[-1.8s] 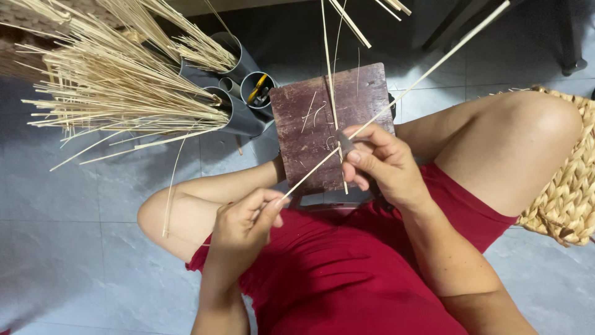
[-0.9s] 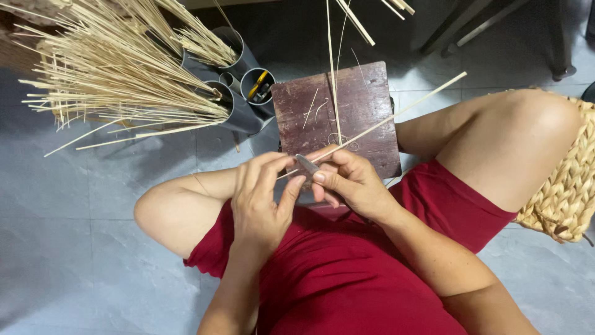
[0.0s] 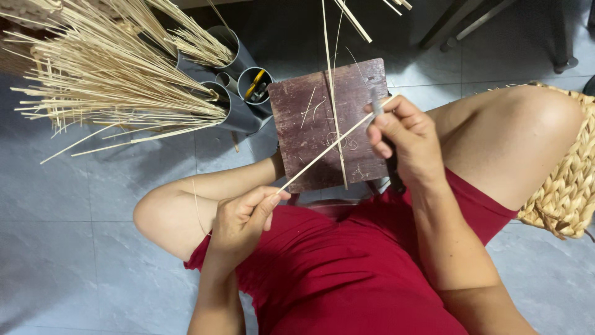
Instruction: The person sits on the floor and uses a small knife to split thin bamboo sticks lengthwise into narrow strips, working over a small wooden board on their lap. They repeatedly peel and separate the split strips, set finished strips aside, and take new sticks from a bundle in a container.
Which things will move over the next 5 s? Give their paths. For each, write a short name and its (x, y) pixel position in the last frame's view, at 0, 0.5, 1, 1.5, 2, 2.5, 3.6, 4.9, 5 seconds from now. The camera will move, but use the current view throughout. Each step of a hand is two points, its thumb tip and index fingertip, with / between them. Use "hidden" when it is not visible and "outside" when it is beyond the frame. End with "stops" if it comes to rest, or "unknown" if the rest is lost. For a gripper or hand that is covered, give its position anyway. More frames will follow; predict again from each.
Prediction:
small black-handled knife: (388, 144) (370, 158) (412, 135) (407, 135) (374, 155) (362, 151) (399, 130) (389, 135) (388, 136)
thin bamboo strip: (286, 186) (302, 170) (89, 156) (82, 131) (112, 154) (165, 173) (85, 191) (169, 135) (166, 134)
left hand: (277, 196)/(287, 196) (291, 185)/(302, 176) (126, 153)/(108, 140) (111, 127)/(96, 117) (43, 188)/(23, 188) (94, 195)/(83, 190) (65, 198)/(47, 202) (214, 99)/(214, 101) (218, 103)/(218, 104)
right hand: (381, 117)/(372, 114) (361, 142)/(348, 112) (416, 99)/(409, 83) (407, 102)/(400, 86) (363, 126)/(352, 112) (360, 120)/(362, 86) (411, 95)/(420, 71) (394, 103)/(399, 78) (392, 103)/(396, 78)

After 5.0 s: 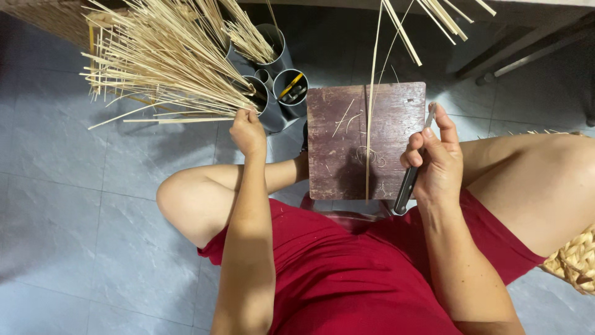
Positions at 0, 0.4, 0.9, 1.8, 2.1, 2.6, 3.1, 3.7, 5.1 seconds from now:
small black-handled knife: (416, 160) (416, 161) (401, 163) (390, 166) (399, 162) (413, 161) (417, 182) (369, 194) (350, 202)
thin bamboo strip: (391, 47) (391, 47) (391, 47) (448, 88) (434, 110) (400, 145) (378, 124) (380, 148) (363, 148)
left hand: (252, 98)/(251, 99) (261, 103)/(253, 109) (370, 109)/(360, 89) (335, 171)/(340, 165) (297, 195)/(304, 183) (312, 192)/(317, 182) (299, 197)/(311, 195) (313, 206)/(325, 211) (306, 197)/(319, 199)
right hand: (428, 128)/(435, 104) (429, 126)/(433, 104) (411, 125)/(405, 111) (384, 139)/(377, 122) (396, 134)/(388, 119) (411, 132)/(405, 119) (419, 150)/(402, 135) (352, 179)/(339, 167) (337, 189)/(321, 170)

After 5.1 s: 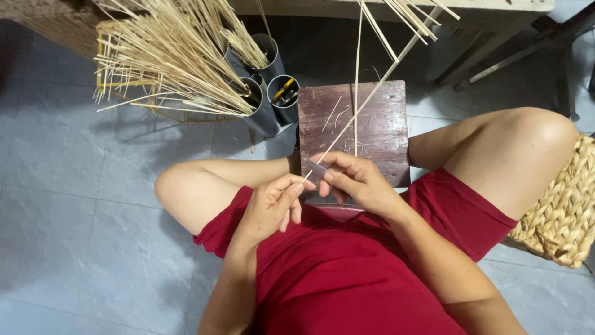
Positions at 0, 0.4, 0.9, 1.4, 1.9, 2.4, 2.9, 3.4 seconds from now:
small black-handled knife: (340, 187) (373, 163) (432, 138) (362, 181) (410, 143) (409, 139) (366, 194) (348, 179)
thin bamboo strip: (349, 125) (349, 137) (327, 163) (319, 180) (324, 166) (225, 160) (91, 156) (230, 134)
left hand: (299, 184)/(311, 188) (290, 193)/(301, 201) (269, 202)/(281, 209) (313, 184)/(325, 189) (292, 190)/(304, 196) (223, 173)/(236, 168) (131, 167)/(117, 145) (288, 140)/(289, 133)
right hand: (328, 175)/(312, 159) (364, 141)/(355, 126) (438, 107)/(436, 92) (351, 166)/(339, 149) (407, 119)/(398, 107) (412, 113)/(405, 104) (348, 186)/(333, 183) (339, 161)/(329, 132)

